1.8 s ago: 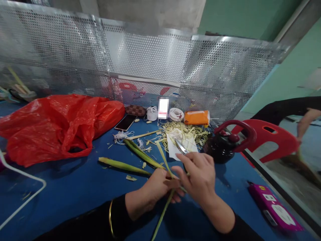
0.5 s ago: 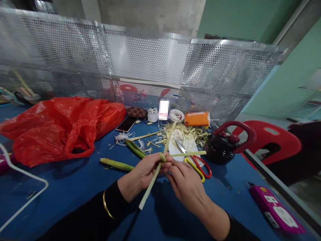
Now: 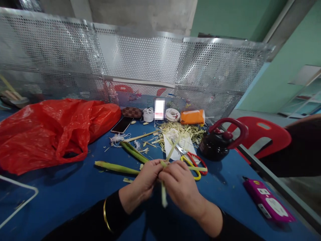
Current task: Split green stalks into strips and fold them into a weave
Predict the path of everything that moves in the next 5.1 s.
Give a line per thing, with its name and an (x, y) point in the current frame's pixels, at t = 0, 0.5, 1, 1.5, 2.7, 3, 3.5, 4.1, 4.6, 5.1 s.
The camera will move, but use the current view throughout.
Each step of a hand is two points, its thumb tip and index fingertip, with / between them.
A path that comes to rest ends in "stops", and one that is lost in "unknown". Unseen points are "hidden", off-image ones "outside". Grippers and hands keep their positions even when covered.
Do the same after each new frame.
pale green woven leaf strips: (165, 165) (168, 167) (167, 166) (166, 165) (167, 167) (170, 163) (170, 161) (165, 160) (164, 158) (167, 162)
left hand: (173, 166)/(171, 167) (174, 165)/(174, 167) (175, 165)/(173, 166) (169, 166)/(168, 166) (173, 164)/(168, 165) (172, 165)/(175, 163) (176, 165)/(175, 161) (172, 162)/(172, 161) (168, 159)/(168, 162) (173, 164)/(172, 166)
right hand: (163, 177)/(158, 177) (170, 161)/(172, 164) (171, 161)/(175, 168) (176, 169)/(167, 171) (172, 164)/(174, 169) (175, 159)/(177, 165) (174, 161)/(174, 165) (176, 159)/(176, 155) (185, 155)/(204, 135) (184, 153)/(181, 155)

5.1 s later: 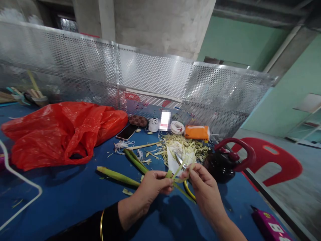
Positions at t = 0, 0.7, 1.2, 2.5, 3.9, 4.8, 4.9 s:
pale green woven leaf strips: (172, 177) (173, 178) (172, 179) (180, 192) (167, 175) stops
left hand: (178, 180)/(176, 182) (178, 181)/(176, 181) (179, 186)/(177, 189) (185, 201)/(184, 202) (175, 173)/(175, 175) (175, 172)/(172, 170) (176, 175)/(173, 171)
right hand: (191, 170)/(187, 171) (182, 177)/(182, 185) (178, 180)/(179, 182) (195, 170)/(194, 165) (165, 188)/(168, 203) (183, 174)/(181, 175) (183, 174)/(181, 174)

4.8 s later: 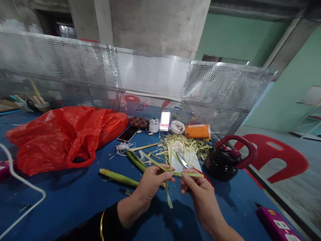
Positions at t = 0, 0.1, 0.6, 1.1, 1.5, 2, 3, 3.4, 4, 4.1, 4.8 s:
pale green woven leaf strips: (169, 173) (169, 172) (169, 173) (169, 172) (168, 174) (177, 191) (179, 197) (172, 193) (178, 185) (176, 185) (171, 174)
left hand: (176, 172)/(173, 169) (177, 174)/(174, 170) (176, 174)/(173, 176) (177, 170)/(173, 170) (176, 172)/(173, 174) (187, 190)/(183, 196) (186, 197)/(186, 203) (186, 212)/(178, 216) (191, 207)/(178, 214) (189, 209)/(179, 218) (176, 172)/(178, 179)
right hand: (184, 173)/(183, 174) (184, 173)/(183, 173) (184, 175)/(185, 177) (184, 173)/(185, 177) (186, 172)/(186, 176) (180, 177)/(181, 186) (182, 171)/(183, 183) (169, 192)/(170, 192) (177, 184)/(180, 190) stops

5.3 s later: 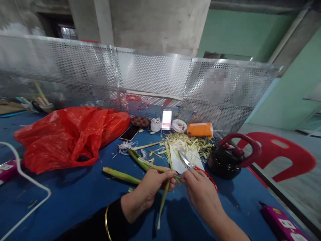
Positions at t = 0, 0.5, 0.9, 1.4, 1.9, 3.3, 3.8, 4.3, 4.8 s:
pale green woven leaf strips: (171, 174) (172, 177) (172, 178) (173, 177) (174, 173) (173, 173) (177, 178) (181, 192) (185, 196)
left hand: (177, 172)/(176, 176) (180, 178)/(176, 180) (178, 178)/(172, 179) (179, 173)/(176, 177) (180, 175)/(175, 170) (178, 175)/(176, 181) (182, 180)/(180, 188) (183, 193)/(186, 201) (186, 195)/(185, 208)
right hand: (185, 177)/(183, 184) (185, 178)/(180, 182) (189, 176)/(182, 181) (189, 174)/(183, 177) (174, 184)/(177, 195) (184, 179)/(182, 185) (182, 174)/(179, 179) (180, 177)/(183, 187) (187, 176)/(186, 181)

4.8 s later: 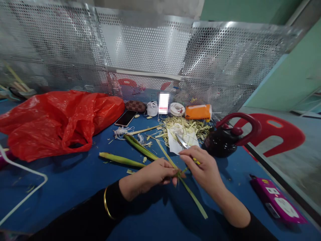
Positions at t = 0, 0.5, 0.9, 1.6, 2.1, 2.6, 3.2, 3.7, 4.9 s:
pale green woven leaf strips: (180, 174) (177, 175) (173, 153) (162, 135) (162, 134) (163, 137) (164, 137) (168, 141) (163, 138)
left hand: (182, 173)/(180, 185) (182, 183)/(177, 191) (175, 148)/(178, 160) (163, 133)/(165, 135) (165, 134)/(165, 135) (162, 135)/(162, 134) (165, 136)/(166, 136) (171, 142)/(171, 145) (168, 140)/(165, 141)
right hand: (182, 156)/(181, 161) (174, 163)/(177, 169) (193, 147)/(189, 150) (165, 139)/(169, 148) (162, 139)/(164, 149) (175, 146)/(169, 148) (167, 135)/(167, 141) (168, 131)/(171, 139) (166, 141)/(163, 144)

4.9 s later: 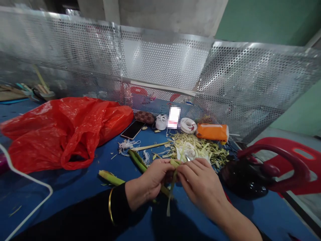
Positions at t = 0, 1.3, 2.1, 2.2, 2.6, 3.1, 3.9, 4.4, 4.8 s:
left hand: (181, 170)/(178, 170) (185, 165)/(186, 163) (186, 171)/(184, 165) (185, 174)/(184, 166) (183, 171)/(188, 165) (183, 163)/(181, 163) (177, 160)/(176, 161) (182, 162)/(178, 161) (183, 162)/(185, 168)
right hand: (180, 171)/(176, 173) (183, 164)/(187, 173) (179, 163)/(181, 167) (179, 163)/(182, 169) (180, 162)/(182, 165) (180, 161)/(181, 166) (181, 174)/(174, 174) (183, 167)/(178, 168) (184, 161)/(187, 171)

